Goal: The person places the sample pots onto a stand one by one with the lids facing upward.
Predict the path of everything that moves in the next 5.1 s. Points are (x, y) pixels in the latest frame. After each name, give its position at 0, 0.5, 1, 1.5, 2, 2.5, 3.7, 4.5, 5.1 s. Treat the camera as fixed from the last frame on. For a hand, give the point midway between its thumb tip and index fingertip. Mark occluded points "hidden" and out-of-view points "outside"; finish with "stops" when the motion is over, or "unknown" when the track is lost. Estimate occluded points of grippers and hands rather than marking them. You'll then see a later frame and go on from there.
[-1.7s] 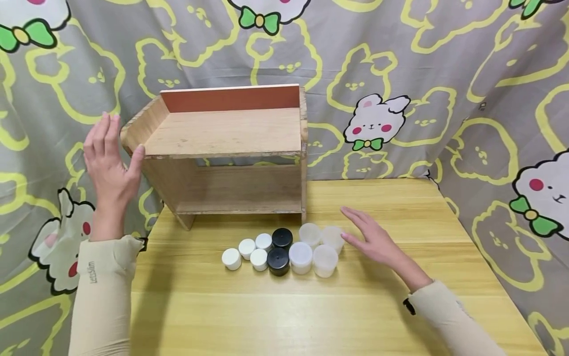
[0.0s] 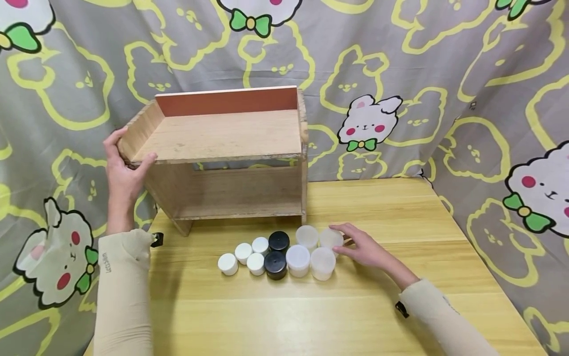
translucent plastic sample pot: (331, 240) (332, 239) (336, 233) (339, 212) (341, 185) (325, 168) (263, 130) (206, 112) (201, 112)
right hand: (333, 239) (335, 237) (339, 228) (344, 206) (348, 179) (332, 161) (262, 120) (203, 100) (196, 97)

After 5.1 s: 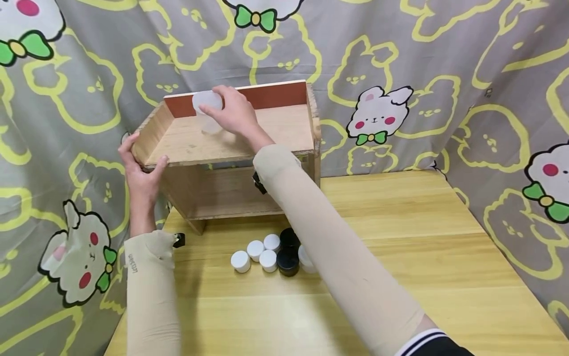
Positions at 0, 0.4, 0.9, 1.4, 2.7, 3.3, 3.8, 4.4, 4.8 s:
translucent plastic sample pot: (209, 111) (207, 110) (199, 111) (191, 111) stops
right hand: (204, 96) (202, 96) (197, 97) (192, 101) (188, 108) (190, 104) (220, 123) (302, 178) (335, 220)

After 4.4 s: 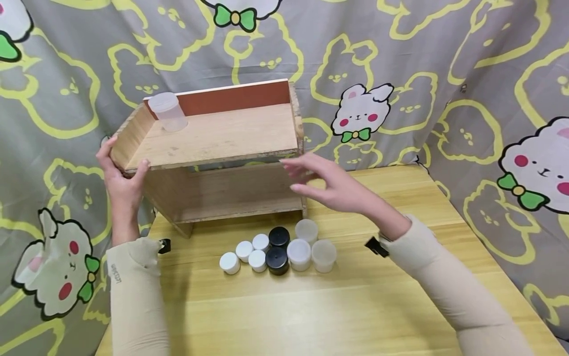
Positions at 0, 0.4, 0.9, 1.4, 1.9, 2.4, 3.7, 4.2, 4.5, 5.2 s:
translucent plastic sample pot: (324, 256) (324, 256) (324, 256) (324, 255) (325, 253) (327, 233) (294, 185) (259, 164) (243, 148) (198, 125)
right hand: (286, 176) (321, 217) (328, 243) (323, 255) (325, 253) (325, 231) (294, 180) (257, 157) (240, 138) (192, 114)

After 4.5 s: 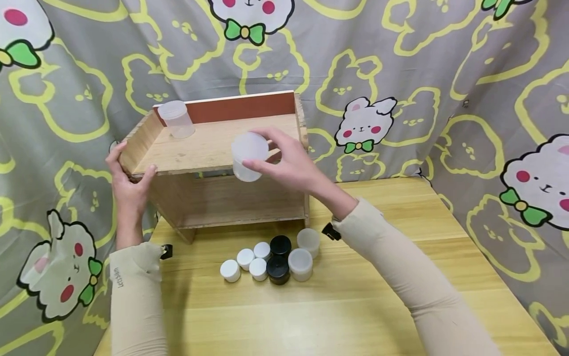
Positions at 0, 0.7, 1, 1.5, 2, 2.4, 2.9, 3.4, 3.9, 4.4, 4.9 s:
translucent plastic sample pot: (250, 156) (206, 133) (196, 132) (189, 131) (178, 132) (172, 132) stops
right hand: (247, 146) (200, 122) (190, 121) (183, 120) (174, 121) (173, 120) (175, 124) (176, 123) (177, 126) (196, 165) (256, 211)

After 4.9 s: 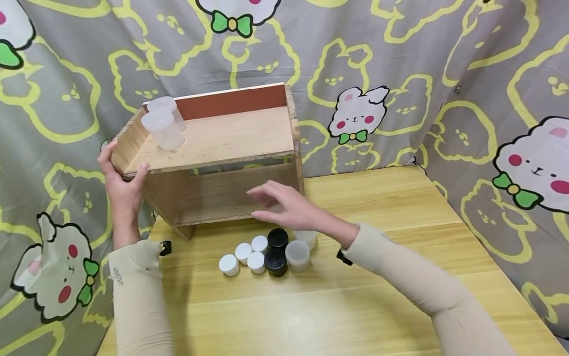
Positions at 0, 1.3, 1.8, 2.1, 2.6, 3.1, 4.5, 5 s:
translucent plastic sample pot: (305, 238) (305, 238) (305, 231) (306, 231) (307, 229) (308, 224) (305, 202) (295, 196)
right hand: (250, 205) (305, 228) (306, 232) (306, 233) (307, 231) (309, 224) (305, 201) (294, 196)

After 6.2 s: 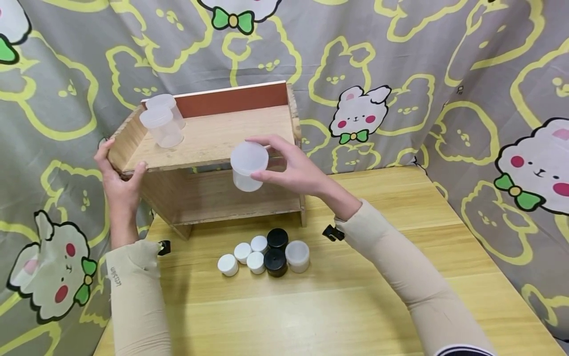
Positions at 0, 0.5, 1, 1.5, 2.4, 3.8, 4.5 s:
translucent plastic sample pot: (249, 165) (221, 141) (208, 121) (198, 115) stops
right hand: (250, 158) (219, 130) (203, 110) (193, 101) (198, 104) (200, 103) (235, 153)

